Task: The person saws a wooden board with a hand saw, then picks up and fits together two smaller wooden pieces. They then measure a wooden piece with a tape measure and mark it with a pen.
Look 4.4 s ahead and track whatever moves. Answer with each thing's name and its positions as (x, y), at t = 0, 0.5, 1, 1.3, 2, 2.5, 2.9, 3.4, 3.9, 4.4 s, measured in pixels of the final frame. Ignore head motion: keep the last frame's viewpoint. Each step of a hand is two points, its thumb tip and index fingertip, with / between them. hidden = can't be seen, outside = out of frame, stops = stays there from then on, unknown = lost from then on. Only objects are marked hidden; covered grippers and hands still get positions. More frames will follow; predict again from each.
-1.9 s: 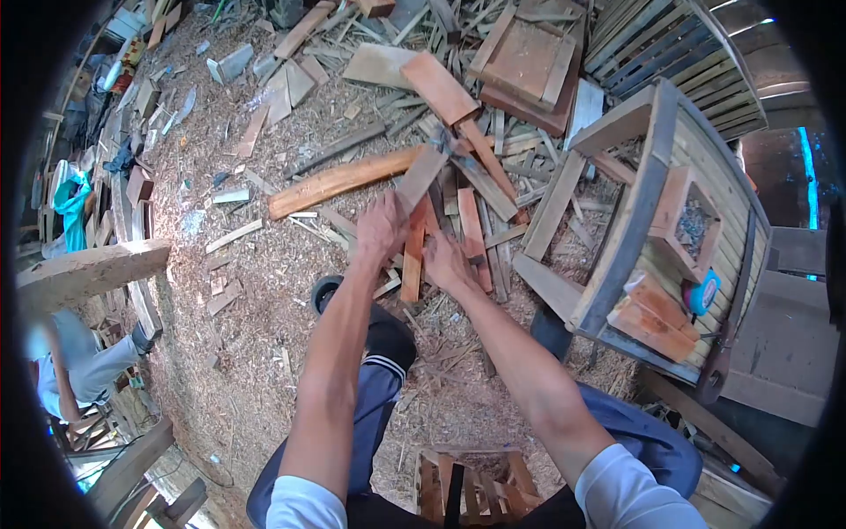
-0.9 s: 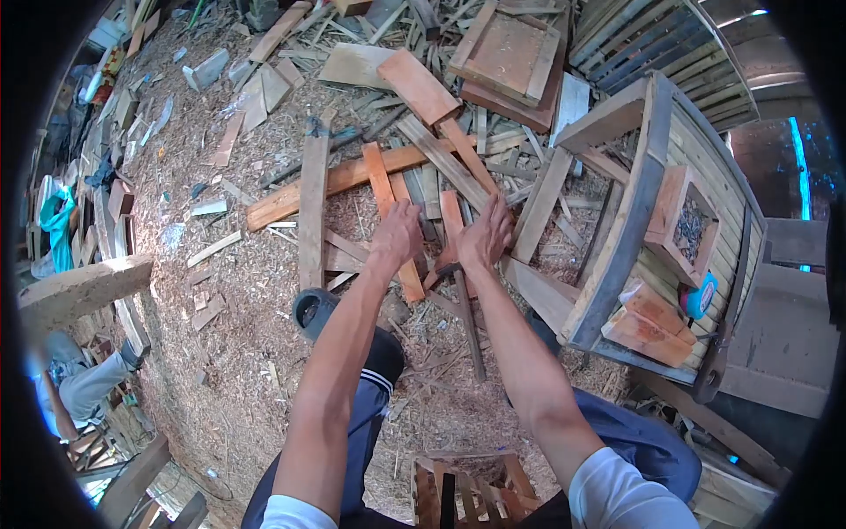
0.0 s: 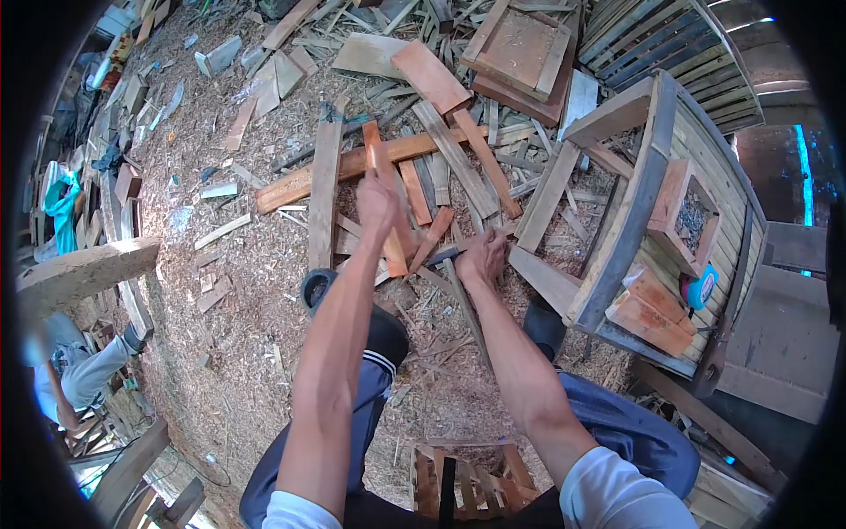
long orange wooden strip: (486, 161) (486, 161) (476, 152) (441, 157) (437, 190) (432, 273) outside (692, 454) (637, 331) (693, 426)
grey and purple plank: (455, 159) (448, 154) (428, 171) (416, 161) (415, 191) (463, 488) (463, 488) hidden hidden hidden
bright orange slat: (383, 198) (380, 162) stops
salmon wooden slat: (395, 205) (365, 195) stops
left hand: (386, 182)/(379, 171) (398, 201)/(386, 170) (428, 213)/(432, 186) (431, 199)/(419, 181) (424, 198)/(414, 196) (452, 247)/(448, 239) (548, 416)/(534, 349) (631, 340)/(616, 308) (572, 281)/(525, 239) (633, 360)/(683, 323)
right hand: (470, 248)/(490, 227) (474, 209)/(486, 181) (481, 186)/(497, 170) (451, 191)/(458, 174) (437, 212)/(439, 192) (468, 254)/(461, 218) (674, 477)/(700, 428) (700, 362)/(698, 350) (676, 326)/(675, 304) (698, 331)/(687, 316)

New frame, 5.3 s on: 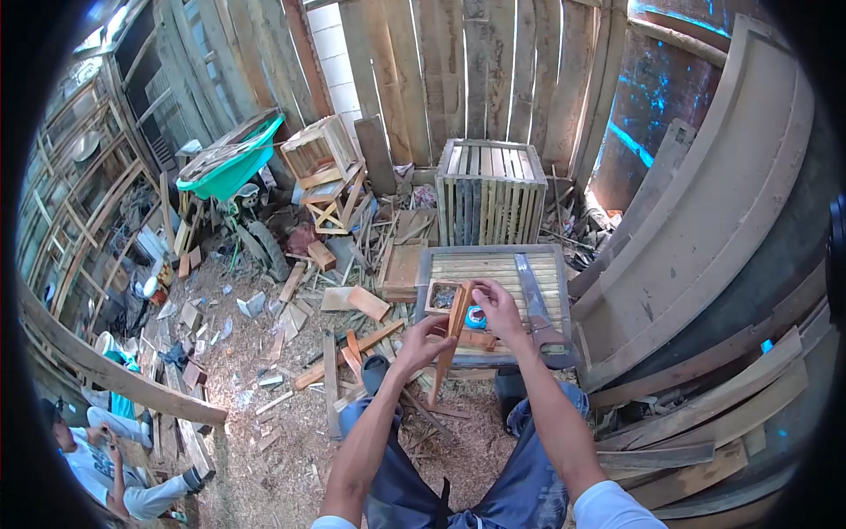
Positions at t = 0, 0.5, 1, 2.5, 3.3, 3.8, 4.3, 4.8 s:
long orange wooden strip: (447, 350) (456, 337) (461, 336) (444, 344) (443, 318) (440, 324) (442, 323) (421, 319)
short orange wooden piece: (461, 309) (441, 297) (433, 294) (480, 322) (437, 324) stops
blue and pink tape measure: (476, 317) (476, 317) (476, 317) (476, 317) (486, 294) (475, 290) (460, 309) (462, 323)
left hand: (454, 341)/(448, 319) (457, 329)/(454, 311) (461, 326)/(456, 306) (446, 324)/(431, 315) (440, 332)/(436, 313) (439, 297)/(440, 294) (448, 304)/(450, 303) (414, 290)/(417, 301)
right hand: (473, 293)/(473, 283) (454, 297)/(457, 280) (460, 298)/(463, 282) (512, 307)/(533, 293) (477, 303)/(490, 281) (473, 279)/(474, 274) (456, 315)/(457, 296) (451, 324)/(454, 304)

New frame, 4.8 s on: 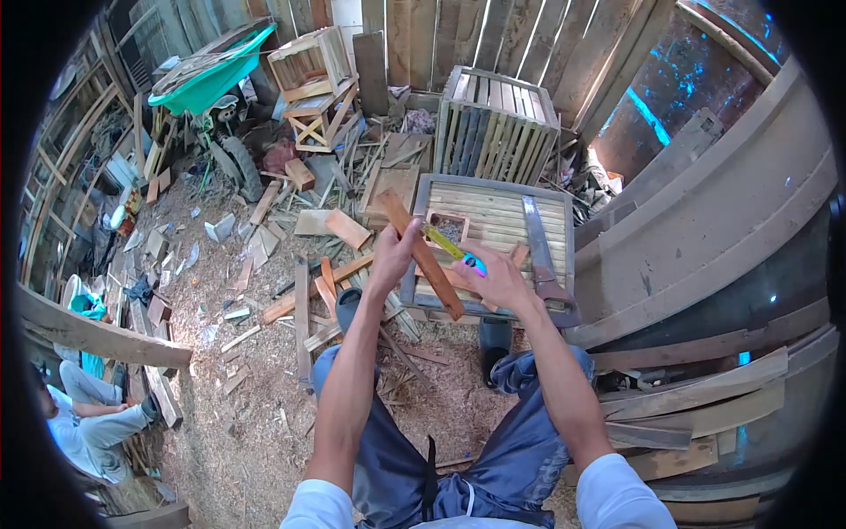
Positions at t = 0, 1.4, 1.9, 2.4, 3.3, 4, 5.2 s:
long orange wooden strip: (422, 255) (458, 257) (456, 258) (449, 269) (445, 269) (447, 251) (512, 294)
blue and pink tape measure: (472, 266) (489, 252) (487, 252) (481, 255) stops
hand saw: (542, 255) (542, 255) (542, 255) (542, 255) (542, 255) (542, 255) (584, 288)
left hand: (417, 221)/(417, 233) (432, 218)/(412, 195) (421, 211)/(413, 200) (416, 209)/(420, 206) (413, 220)/(412, 221) (432, 232)/(427, 229) (519, 303)/(519, 278)
right hand: (460, 266)/(463, 243) (477, 237)/(476, 232) (476, 236)/(475, 232) (470, 239)/(468, 237) (476, 239)/(488, 232) (498, 282)/(493, 283) (555, 329)/(565, 321)

